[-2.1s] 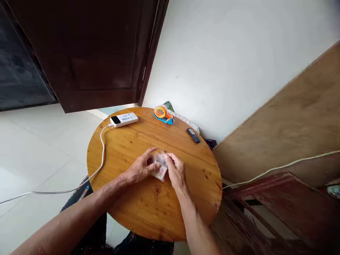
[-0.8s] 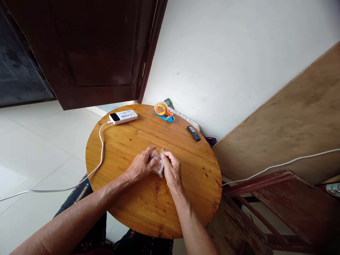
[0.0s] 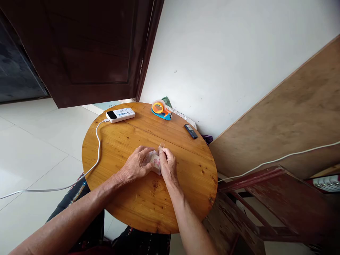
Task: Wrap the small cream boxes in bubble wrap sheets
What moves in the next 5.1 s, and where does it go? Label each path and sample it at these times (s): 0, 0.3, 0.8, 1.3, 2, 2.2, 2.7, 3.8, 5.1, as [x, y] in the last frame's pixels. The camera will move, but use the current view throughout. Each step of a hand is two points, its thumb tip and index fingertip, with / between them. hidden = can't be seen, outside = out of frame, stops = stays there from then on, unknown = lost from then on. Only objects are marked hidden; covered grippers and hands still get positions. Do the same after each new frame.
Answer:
left hand: [151, 163]/[154, 150] [152, 163]/[156, 154] [154, 162]/[154, 153] [155, 160]/[154, 151] [154, 161]/[157, 157] [154, 161]/[157, 157] [154, 161]/[156, 158] [148, 159]/[149, 147] [157, 160]/[157, 149]
right hand: [161, 150]/[158, 155] [160, 150]/[158, 152] [160, 150]/[156, 150] [159, 158]/[153, 157] [161, 161]/[155, 161] [160, 162]/[154, 164] [161, 162]/[155, 162] [160, 162]/[157, 156] [167, 144]/[171, 138]

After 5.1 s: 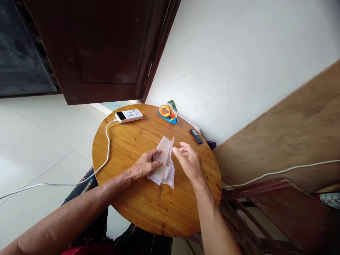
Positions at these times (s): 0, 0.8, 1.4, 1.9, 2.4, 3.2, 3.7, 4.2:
pinkish bubble wrap sheet: [164, 163] [164, 157] [163, 160] [166, 166] [156, 165] [163, 170] stops
small cream box: hidden [161, 163] [162, 165] [163, 169] [163, 169] [164, 163] [164, 166] [197, 170]
left hand: [164, 163]/[163, 152] [142, 149]/[142, 144] [154, 154]/[152, 145] [157, 156]/[159, 162] [151, 181]/[151, 186] [158, 176]/[159, 166] [160, 176]/[163, 157] [164, 202]/[167, 172]
right hand: [174, 148]/[178, 143] [183, 162]/[180, 157] [174, 165]/[171, 162] [186, 167]/[183, 163] [164, 180]/[163, 190] [170, 171]/[169, 158] [164, 171]/[164, 161] [199, 174]/[206, 166]

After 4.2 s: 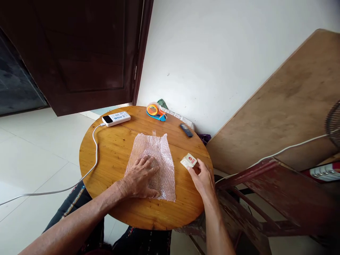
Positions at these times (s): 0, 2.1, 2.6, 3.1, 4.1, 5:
small cream box: [189, 161] [190, 161] [190, 161] [190, 161] [189, 161] [158, 154]
right hand: [190, 166]/[198, 157] [163, 157]/[162, 151] [163, 156]/[162, 151] [163, 156]/[161, 151] [189, 165]/[191, 157] [158, 157]/[159, 151]

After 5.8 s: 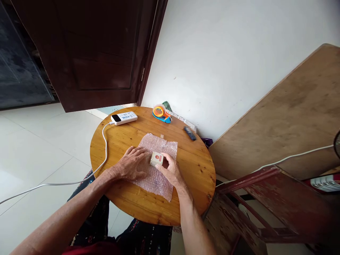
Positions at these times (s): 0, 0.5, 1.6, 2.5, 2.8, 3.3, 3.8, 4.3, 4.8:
pinkish bubble wrap sheet: [154, 165] [156, 165] [161, 155] [161, 154] [158, 153] [158, 152] [165, 154] [167, 159] [163, 159]
left hand: [145, 175]/[149, 154] [139, 180]/[139, 185] [155, 155]/[153, 155] [152, 154]/[150, 152] [140, 152]/[137, 148] [143, 156]/[142, 156] [155, 166]/[155, 167] [156, 163]/[158, 161] [157, 166]/[158, 162]
right hand: [157, 165]/[157, 155] [156, 166]/[158, 152] [165, 157]/[166, 160] [158, 162]/[153, 161] [154, 165]/[151, 157] [154, 165]/[152, 163] [164, 167]/[162, 155] [172, 165]/[179, 159] [169, 164]/[176, 157]

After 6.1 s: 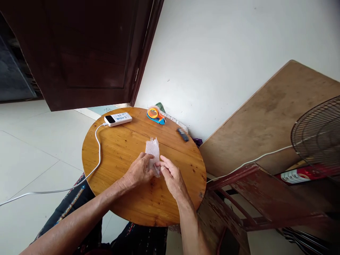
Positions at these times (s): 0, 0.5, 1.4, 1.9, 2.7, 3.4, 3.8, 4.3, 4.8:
pinkish bubble wrap sheet: [154, 157] [159, 159] [160, 161] [160, 160] [159, 157] [159, 153] [158, 157] [156, 165] [156, 167]
left hand: [151, 170]/[154, 159] [151, 167]/[156, 154] [150, 170]/[161, 154] [151, 171]/[162, 167] [152, 171]/[161, 166] [152, 165]/[159, 162] [151, 162]/[154, 158] [155, 163]/[155, 159] [155, 166]/[154, 162]
right hand: [162, 165]/[158, 156] [163, 171]/[162, 154] [168, 157]/[158, 151] [168, 153]/[168, 145] [161, 148]/[162, 148] [161, 145]/[162, 145] [161, 155]/[162, 154] [160, 167]/[156, 168] [161, 166]/[157, 166]

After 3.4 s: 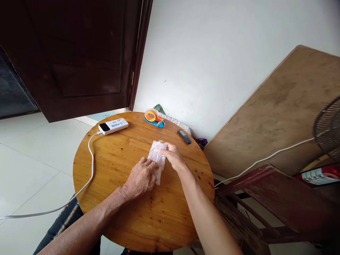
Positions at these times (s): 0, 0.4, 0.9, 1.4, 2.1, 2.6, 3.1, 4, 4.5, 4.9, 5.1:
pinkish bubble wrap sheet: [157, 160] [156, 165] [154, 174] [154, 177] [154, 174] [154, 173] [152, 172] stops
small cream box: hidden hidden hidden hidden [154, 176] [154, 175] [152, 174] [152, 171] stops
left hand: [150, 175]/[158, 171] [149, 172]/[152, 166] [153, 172]/[153, 167] [153, 176]/[152, 171] [152, 176]/[152, 163] [151, 175]/[149, 167] [151, 172]/[148, 154] [150, 165]/[149, 157] [148, 174]/[150, 162] stops
right hand: [158, 151]/[160, 150] [159, 163]/[160, 162] [157, 177]/[153, 179] [159, 176]/[155, 176] [156, 160]/[155, 165] [156, 159]/[156, 165] [155, 160]/[153, 165] [156, 161]/[153, 164] [157, 161]/[153, 163] [159, 165]/[152, 163] [158, 165]/[152, 164]

